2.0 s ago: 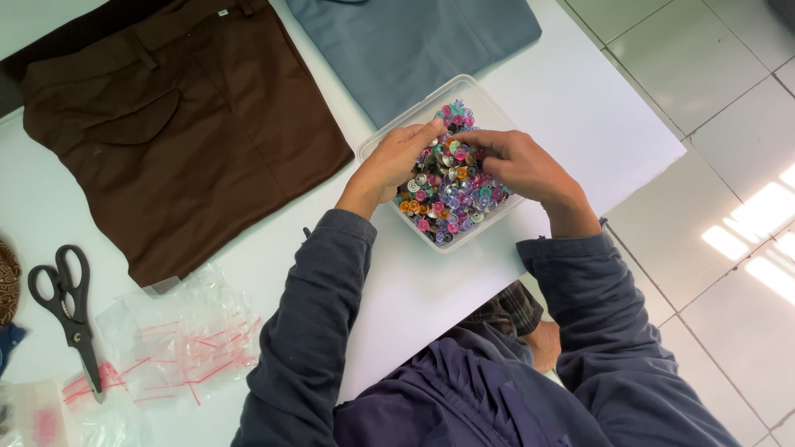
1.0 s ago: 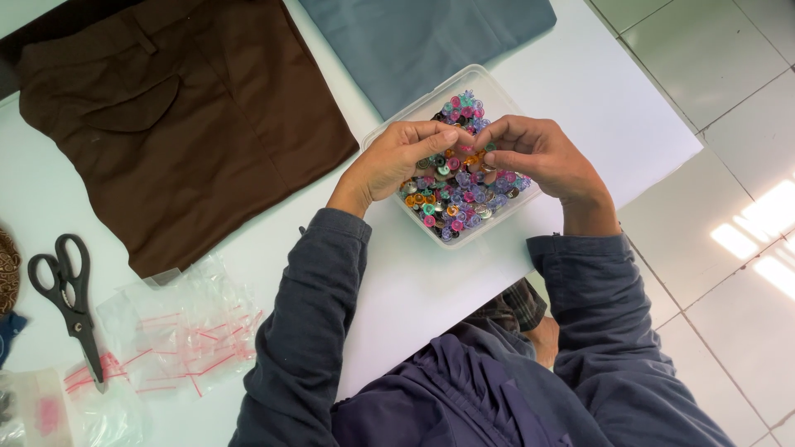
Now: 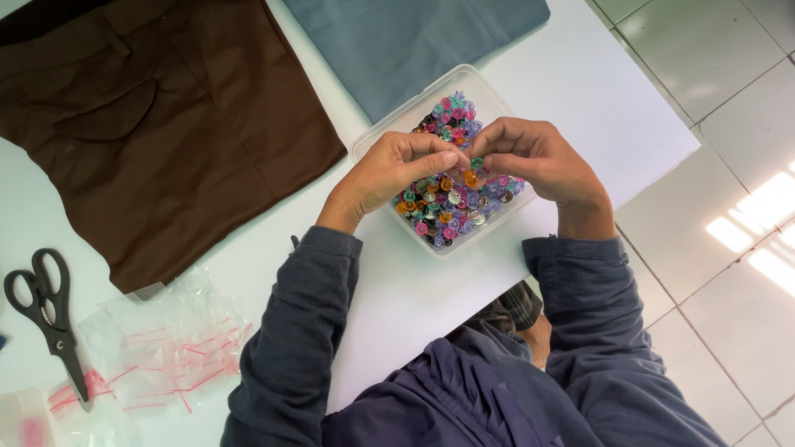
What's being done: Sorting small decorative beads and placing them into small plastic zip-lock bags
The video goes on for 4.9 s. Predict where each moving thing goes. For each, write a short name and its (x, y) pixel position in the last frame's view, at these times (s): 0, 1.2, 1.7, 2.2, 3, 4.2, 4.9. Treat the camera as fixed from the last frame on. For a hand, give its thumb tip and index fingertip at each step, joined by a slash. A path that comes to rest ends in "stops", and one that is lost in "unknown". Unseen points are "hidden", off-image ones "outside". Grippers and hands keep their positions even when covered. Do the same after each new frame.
orange bead: hidden hidden hidden (376, 237) (315, 265) hidden hidden
left hand: (459, 157)/(467, 159) (451, 173)/(451, 173) (454, 157)/(453, 159) (367, 247)/(362, 238) (310, 280)/(307, 273) (432, 169)/(428, 174) (401, 204)/(401, 219)
right hand: (484, 162)/(470, 153) (454, 170)/(451, 163) (450, 172)/(451, 146) (363, 251)/(348, 246) (318, 272)/(307, 270) (439, 177)/(434, 165) (403, 212)/(410, 199)

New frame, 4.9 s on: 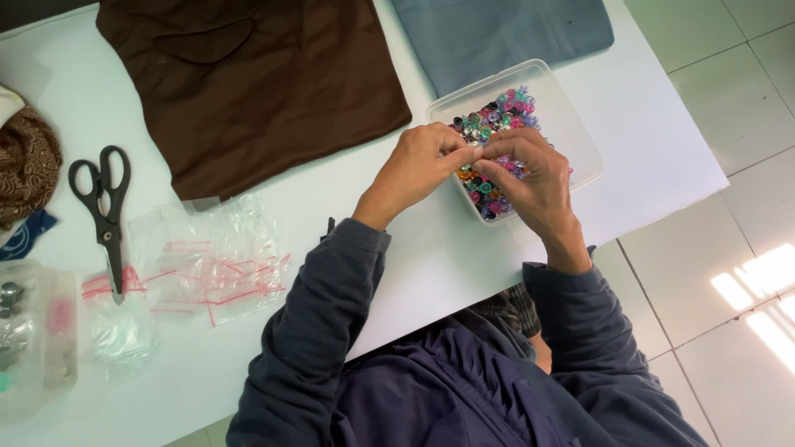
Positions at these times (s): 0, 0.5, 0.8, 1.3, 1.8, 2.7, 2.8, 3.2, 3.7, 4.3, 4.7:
orange bead: (478, 156) (379, 208) (374, 209) (372, 206) (372, 206) (372, 206) (372, 206) (372, 206) hidden hidden hidden
orange bead: hidden hidden hidden hidden hidden (499, 139) (479, 152) (387, 209) (372, 206) hidden hidden
left hand: (477, 152)/(470, 170) (364, 221)/(364, 203) (361, 222)/(362, 206) (357, 218)/(357, 200) (486, 157)/(492, 153) (500, 143)/(493, 156) (488, 147)/(482, 159) (363, 207)/(368, 194) (363, 222)/(358, 202) (391, 203)/(389, 185) (494, 141)/(506, 138)
right hand: (472, 164)/(482, 154) (381, 213)/(381, 204) (378, 211)/(378, 203) (387, 207)/(376, 199) (523, 148)/(505, 142) (499, 152)/(503, 142) (487, 158)/(492, 145) (390, 215)/(385, 200) (384, 209)/(377, 200) (409, 212)/(396, 197) (543, 134)/(530, 127)

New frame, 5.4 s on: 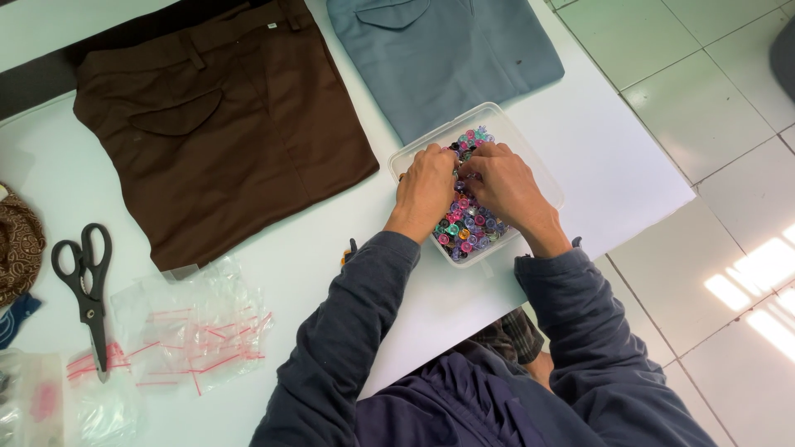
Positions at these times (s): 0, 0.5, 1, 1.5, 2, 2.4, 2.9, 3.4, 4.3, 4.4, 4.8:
orange bead: hidden hidden hidden (458, 191) (383, 228) (350, 257) (357, 253) hidden hidden hidden hidden
left hand: (448, 177)/(452, 169) (434, 169)/(440, 165) (429, 185)/(436, 182) (448, 192)/(452, 186) (379, 234)/(379, 227) (343, 272)/(336, 251) (348, 263)/(340, 250) (414, 222)/(413, 209) (445, 171)/(450, 172) (450, 169)/(454, 170) (451, 195)/(446, 200)
right hand: (468, 185)/(465, 178) (461, 163)/(460, 153) (475, 190)/(471, 182) (463, 187)/(456, 185) (385, 228)/(378, 217) (364, 254)/(355, 247) (365, 253)/(357, 245) (443, 235)/(426, 227) (462, 179)/(457, 173) (464, 181)/(458, 171) (442, 203)/(444, 171)

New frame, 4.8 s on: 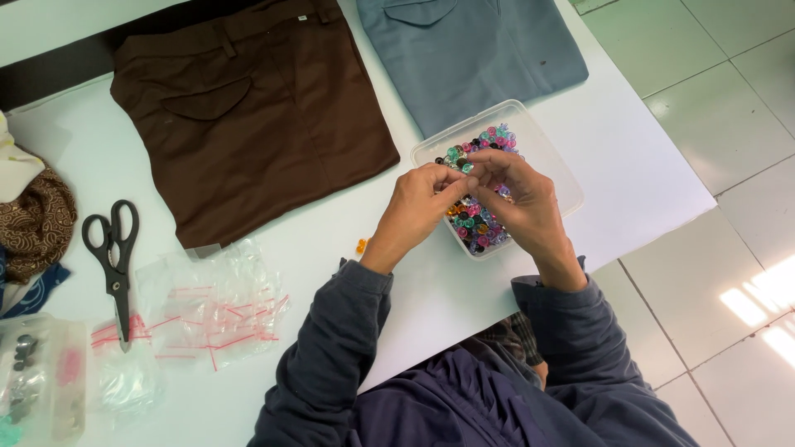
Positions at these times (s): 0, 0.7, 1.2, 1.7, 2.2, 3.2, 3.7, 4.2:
orange bead: (472, 185) (372, 236) (368, 232) (362, 236) (364, 236) hidden hidden hidden
left hand: (476, 180)/(470, 187) (358, 240)/(363, 226) (358, 252)/(353, 240) (358, 248)/(353, 238) (359, 248)/(353, 233) (481, 172)/(480, 174) (489, 153)/(496, 144) (498, 148)/(496, 147)
right hand: (466, 188)/(470, 157) (378, 240)/(370, 230) (370, 236)/(367, 224) (376, 232)/(367, 226) (380, 231)/(366, 226) (497, 173)/(488, 170) (501, 149)/(495, 144) (498, 156)/(495, 147)

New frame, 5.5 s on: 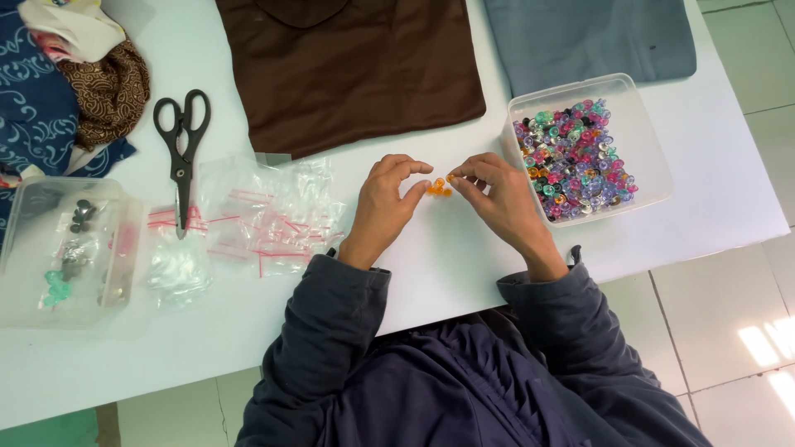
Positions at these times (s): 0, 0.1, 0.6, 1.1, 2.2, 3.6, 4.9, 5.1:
left hand: (425, 184)/(428, 169) (432, 195)/(430, 170) (443, 197)/(439, 177) (439, 198)/(434, 178) (477, 156)/(498, 151) (578, 132)/(597, 124) (410, 194)/(411, 182) (410, 198)/(408, 187)
right hand: (455, 183)/(455, 177) (456, 185)/(455, 180) (454, 183)/(453, 177) (454, 182)/(451, 175) (511, 189)/(494, 173) (603, 141)/(598, 130) (429, 188)/(427, 174) (426, 188)/(425, 175)

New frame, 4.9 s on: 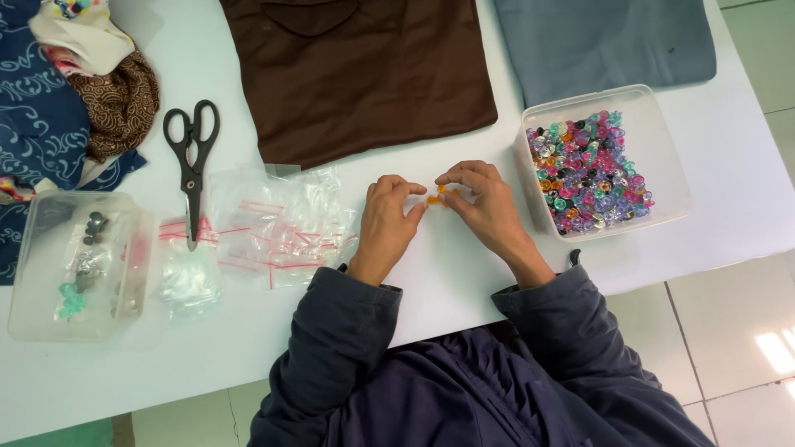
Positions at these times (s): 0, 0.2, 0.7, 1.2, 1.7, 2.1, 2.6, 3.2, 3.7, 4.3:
small clear zip-lock bag: hidden hidden hidden hidden hidden hidden (261, 235) (247, 235) (323, 228) (425, 163)
left hand: (421, 203)/(422, 191) (421, 207)/(419, 196) (434, 188)/(437, 174) (565, 187)/(521, 142) (588, 178)/(550, 132) (513, 219)/(516, 185) (230, 267)/(220, 247) (247, 269)/(239, 255) (329, 233)/(309, 209) (425, 164)/(417, 167)
right hand: (441, 197)/(439, 183) (437, 197)/(436, 184) (468, 200)/(462, 186) (660, 183)/(679, 153) (694, 204)/(692, 162) (631, 176)/(637, 139) (303, 233)/(280, 224) (252, 227)/(250, 223) (348, 219)/(341, 215) (444, 153)/(454, 149)

